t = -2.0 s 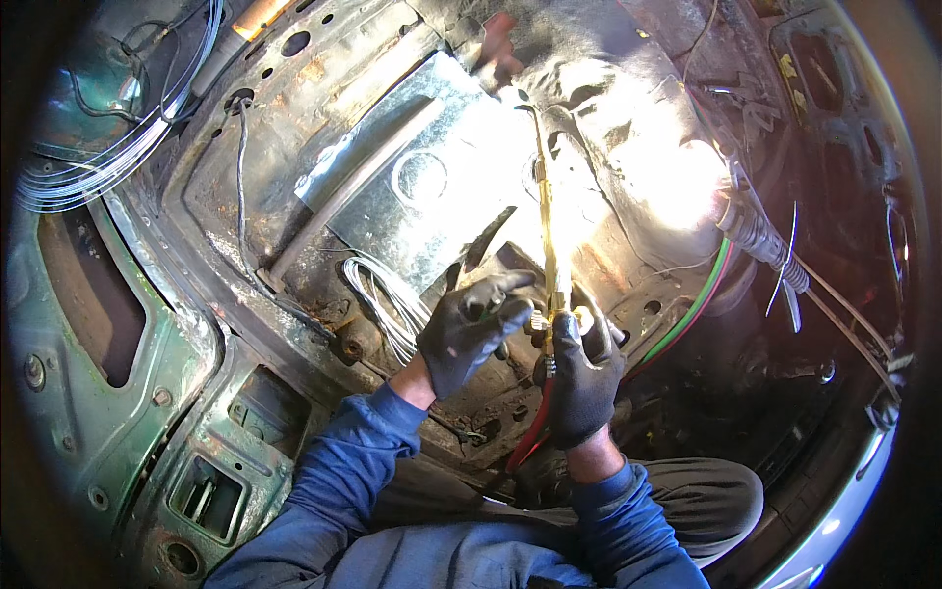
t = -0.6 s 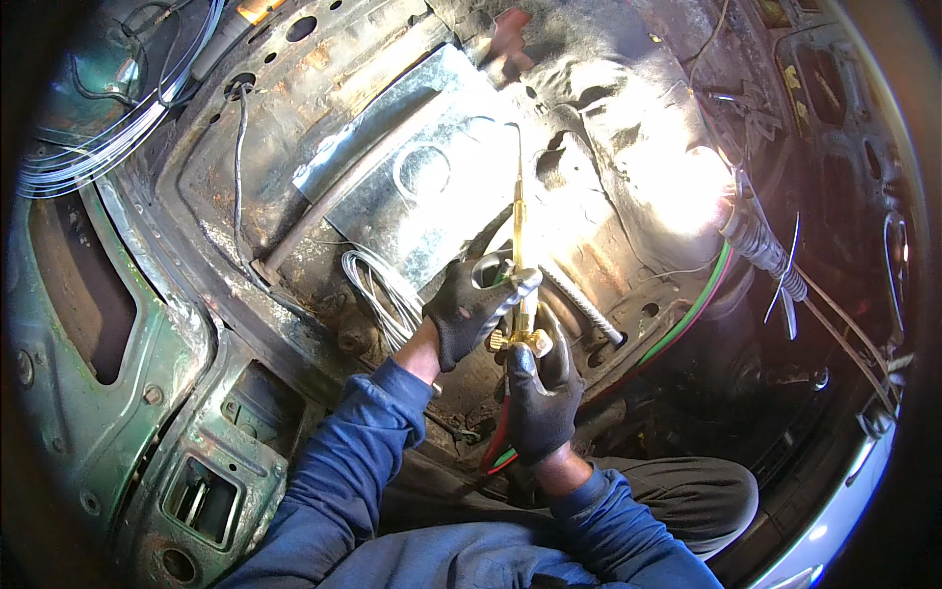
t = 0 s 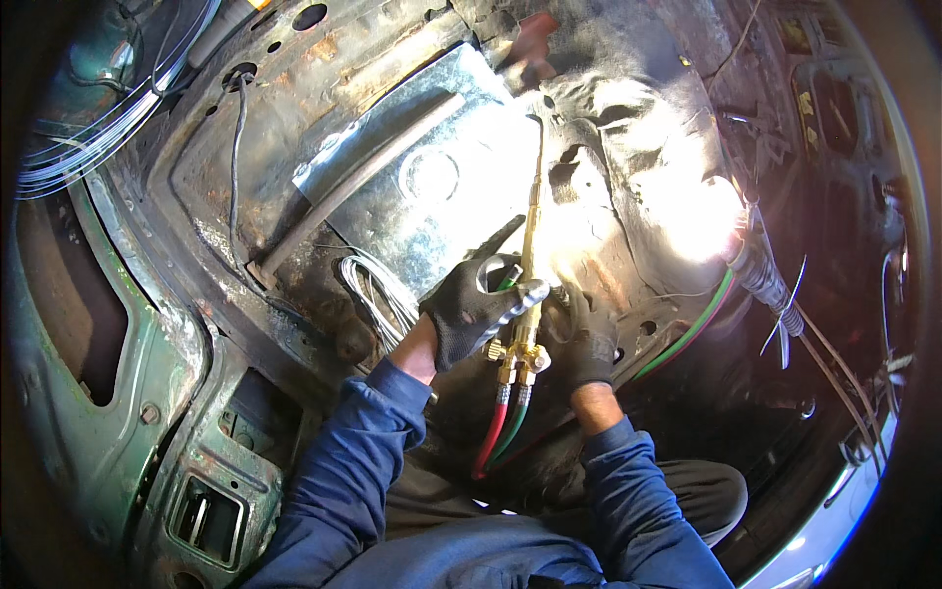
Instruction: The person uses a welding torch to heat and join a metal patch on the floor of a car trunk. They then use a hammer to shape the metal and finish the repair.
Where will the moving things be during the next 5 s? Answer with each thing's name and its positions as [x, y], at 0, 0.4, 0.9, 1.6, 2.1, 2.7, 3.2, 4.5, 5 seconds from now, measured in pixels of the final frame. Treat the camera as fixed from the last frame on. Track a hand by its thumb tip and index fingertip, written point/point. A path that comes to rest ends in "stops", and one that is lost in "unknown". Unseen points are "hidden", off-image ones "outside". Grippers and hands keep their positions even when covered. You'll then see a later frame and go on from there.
brass welding torch with hoses: [533, 258] [532, 252] [528, 249] [536, 250] [531, 255] [527, 250] [530, 262] [521, 258] [477, 271]
metal-handled hammer: [558, 290] [557, 303] [584, 321] [591, 304] [587, 299] [579, 288] [578, 291] [571, 281] [545, 178]
green lighter: [508, 278] [508, 276] hidden hidden [505, 281] [501, 275] [504, 283] [485, 306] [438, 379]
left hand: [546, 286]/[538, 280] [542, 282]/[536, 274] [538, 281]/[532, 278] [544, 288]/[536, 282] [543, 288]/[533, 297] [535, 282]/[527, 284] [538, 287]/[523, 294] [533, 314]/[515, 296] [484, 390]/[478, 341]
right hand: [550, 315]/[567, 285] [552, 321]/[569, 308] [578, 358]/[575, 349] [589, 353]/[603, 323] [584, 346]/[603, 313] [572, 342]/[596, 303] [575, 342]/[596, 302] [565, 320]/[563, 325] [532, 229]/[550, 201]

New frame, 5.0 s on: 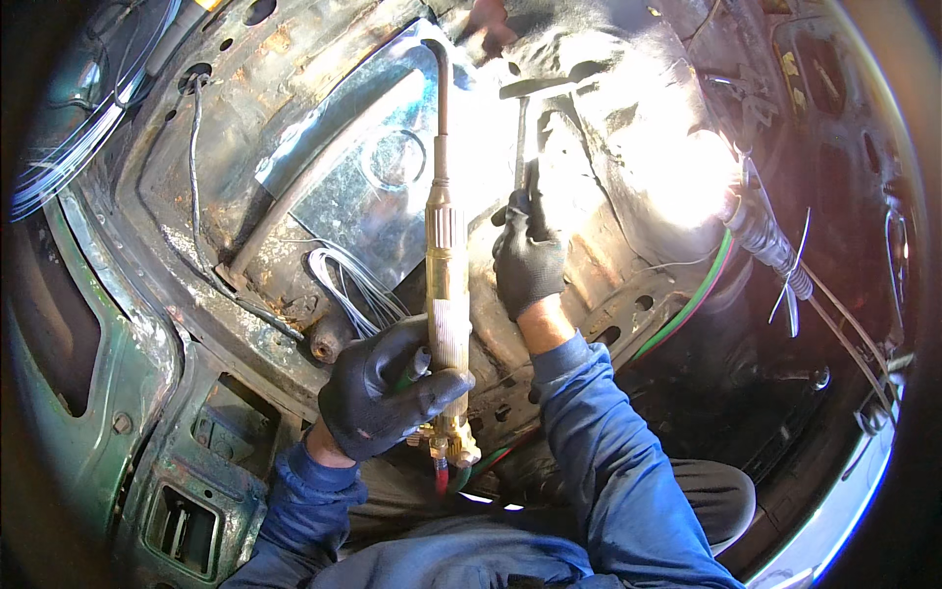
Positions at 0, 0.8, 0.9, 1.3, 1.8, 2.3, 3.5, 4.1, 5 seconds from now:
brass welding torch with hoses: [446, 250] [445, 260] [446, 261] [442, 261] [459, 262] [453, 262] [443, 269] [451, 269] [490, 319]
metal-handled hammer: [521, 153] [511, 135] [502, 135] [514, 136] [514, 141] [512, 142] [507, 136] [491, 249] [532, 319]
green lighter: [411, 373] [407, 383] [408, 381] [411, 378] [421, 377] [415, 380] [408, 379] [427, 382] [455, 385]
left hand: [460, 383]/[454, 329] [460, 399]/[458, 338] [457, 400]/[457, 338] [463, 393]/[451, 333] [470, 399]/[464, 335] [464, 401]/[465, 340] [456, 402]/[455, 342] [467, 399]/[460, 345] [503, 421]/[495, 375]
right hand: [510, 207]/[529, 177] [494, 190]/[498, 172] [491, 198]/[499, 178] [494, 194]/[496, 181] [508, 192]/[508, 182] [499, 196]/[505, 178] [494, 186]/[512, 159] [505, 290]/[519, 254] [548, 513]/[495, 446]

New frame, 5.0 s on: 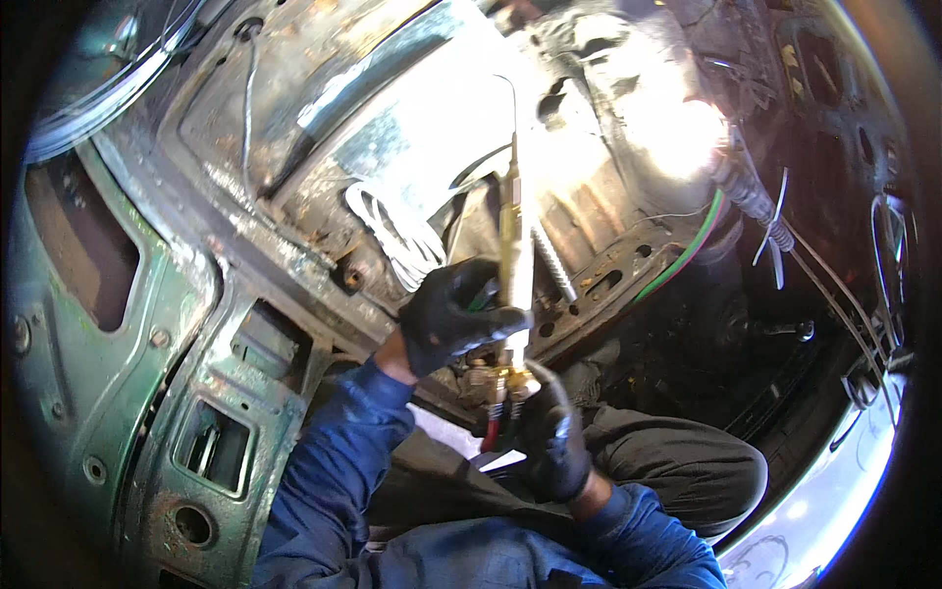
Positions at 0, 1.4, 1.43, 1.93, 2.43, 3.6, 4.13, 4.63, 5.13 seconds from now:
brass welding torch with hoses: [515, 236] [629, 221] [630, 224] [630, 208] [615, 178] [562, 181] [562, 176] [547, 170] [553, 175]
green lighter: [481, 299] hidden hidden hidden hidden [475, 323] stops
left hand: [528, 320]/[518, 288] [397, 308]/[407, 280] [398, 308]/[409, 279] [409, 292]/[415, 257] [403, 291]/[414, 255] [376, 221]/[345, 180] [369, 207]/[340, 181] stops
right hand: [569, 407]/[514, 361] [657, 369]/[635, 340] [657, 375]/[636, 344] [650, 383]/[630, 357] [628, 361]/[606, 319] [565, 247]/[569, 214] [571, 242]/[560, 239] [559, 242]/[557, 221] [556, 247]/[547, 242]

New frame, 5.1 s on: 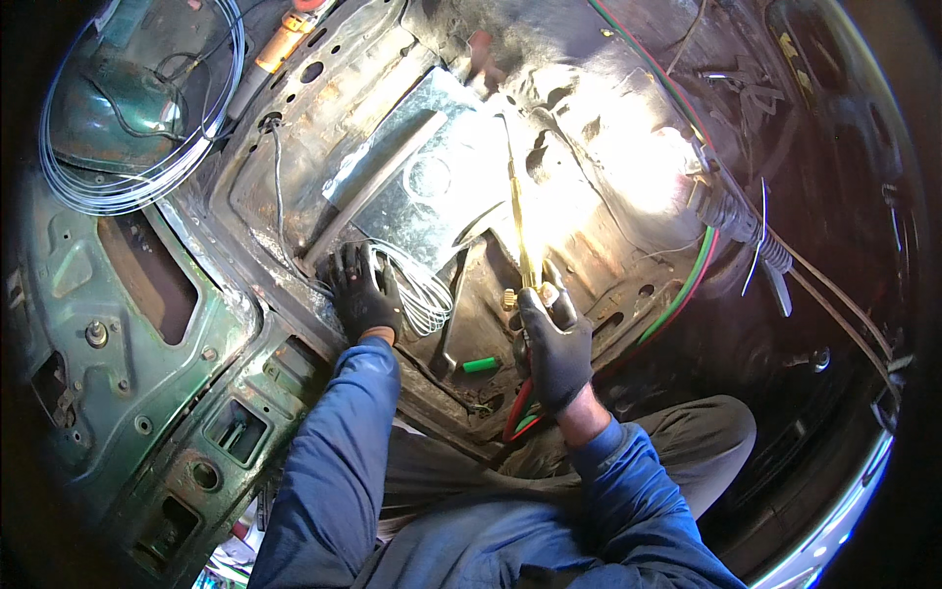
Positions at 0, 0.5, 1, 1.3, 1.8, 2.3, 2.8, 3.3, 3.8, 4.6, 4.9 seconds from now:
left hand: [385, 268]/[364, 241] [384, 267]/[363, 243] [385, 267]/[364, 242] [385, 266]/[363, 241] [387, 267]/[366, 242] [386, 267]/[365, 241] [387, 268]/[365, 242] [387, 268]/[364, 241] [388, 268]/[366, 242] [386, 265]/[365, 240] [374, 234]/[355, 205]
right hand: [525, 297]/[524, 292] [524, 287]/[519, 290] [525, 290]/[521, 291] [526, 291]/[522, 291] [521, 283]/[517, 283] [527, 289]/[523, 286] [519, 285]/[515, 291] [513, 300]/[514, 295] [500, 300]/[522, 276] [507, 307]/[519, 289] [513, 302]/[517, 290]

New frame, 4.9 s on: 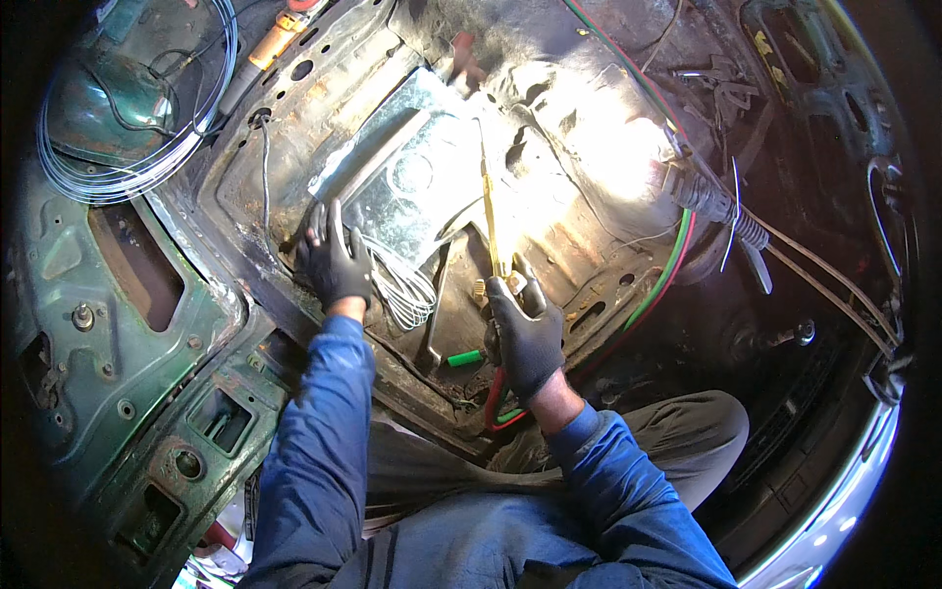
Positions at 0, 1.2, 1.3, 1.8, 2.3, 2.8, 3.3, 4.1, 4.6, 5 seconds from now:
long curved steel bar: [365, 172] [399, 215] [401, 214] stops
left hand: [353, 230]/[334, 202] [369, 267]/[354, 248] stops
right hand: [491, 286]/[495, 277] [501, 283]/[503, 271] [499, 281]/[500, 271] [508, 285]/[506, 285] [500, 270]/[498, 267] [500, 273]/[504, 259] [502, 281]/[507, 267] [497, 273]/[510, 255] [494, 272]/[492, 274] [494, 287]/[504, 271]

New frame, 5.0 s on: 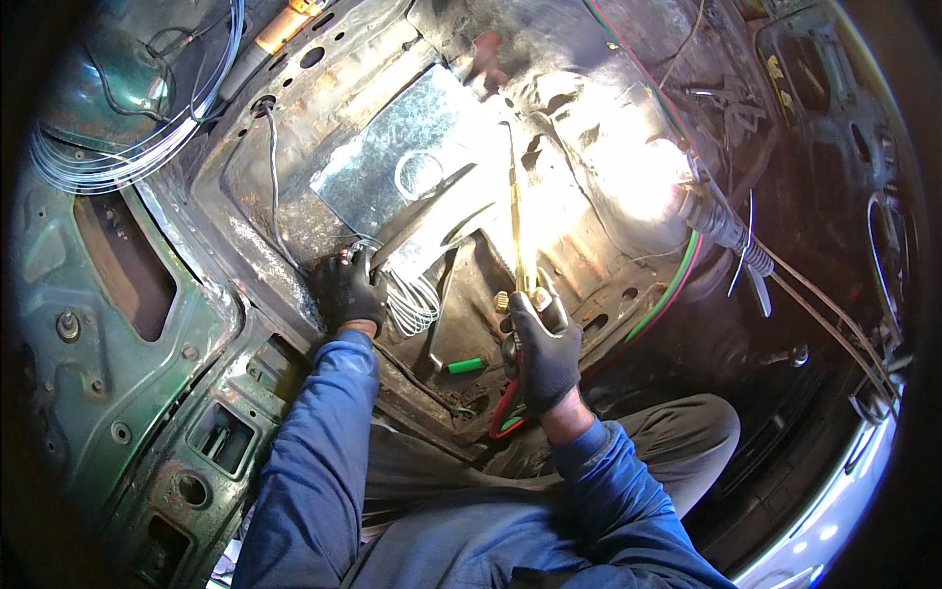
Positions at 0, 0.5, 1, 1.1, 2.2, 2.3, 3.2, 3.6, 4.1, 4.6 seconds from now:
brass welding torch with hoses: [521, 231] [494, 234] [477, 239] [478, 241] [428, 297] stops
metal-handled hammer: hidden [537, 293] [537, 293] [537, 293] [520, 183] [510, 176] [506, 160] stops
long curved steel bar: [417, 218] [409, 222] [387, 198] [387, 199] [373, 214] stops
left hand: [378, 272]/[363, 249] [370, 267]/[354, 245] [360, 248]/[351, 235] [364, 244]/[354, 234] [441, 346]/[444, 320] stops
right hand: [513, 301]/[520, 284] [489, 323]/[493, 300] [475, 350]/[493, 302] [475, 351]/[489, 304] [505, 221]/[525, 209] [496, 211]/[517, 193] [494, 216]/[503, 188] [497, 207]/[508, 178] [495, 188]/[501, 176] [492, 192]/[507, 182]

